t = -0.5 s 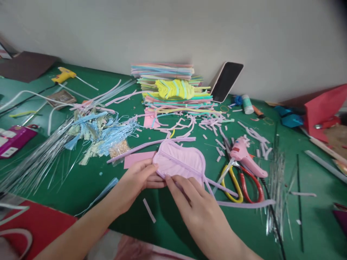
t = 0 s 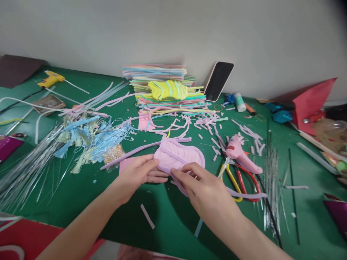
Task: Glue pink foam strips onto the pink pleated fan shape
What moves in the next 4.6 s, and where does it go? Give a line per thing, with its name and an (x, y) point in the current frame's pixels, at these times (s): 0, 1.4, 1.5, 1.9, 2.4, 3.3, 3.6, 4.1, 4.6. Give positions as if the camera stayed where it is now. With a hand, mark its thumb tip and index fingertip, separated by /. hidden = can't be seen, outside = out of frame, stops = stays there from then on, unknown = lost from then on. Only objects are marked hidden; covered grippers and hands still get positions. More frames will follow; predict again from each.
left hand: (162, 161)/(168, 162) (172, 170)/(170, 160) (172, 170)/(171, 160) (173, 170)/(172, 161) (176, 173)/(175, 166) (174, 167)/(173, 165) (174, 165)/(172, 165) (174, 173)/(170, 165) (174, 173)/(170, 163)
right hand: (186, 177)/(173, 172) (183, 194)/(178, 185) (181, 195)/(175, 184) (180, 198)/(174, 183) (179, 199)/(174, 185) (181, 189)/(178, 179) (179, 191)/(175, 178) (185, 200)/(179, 188) (191, 196)/(180, 188)

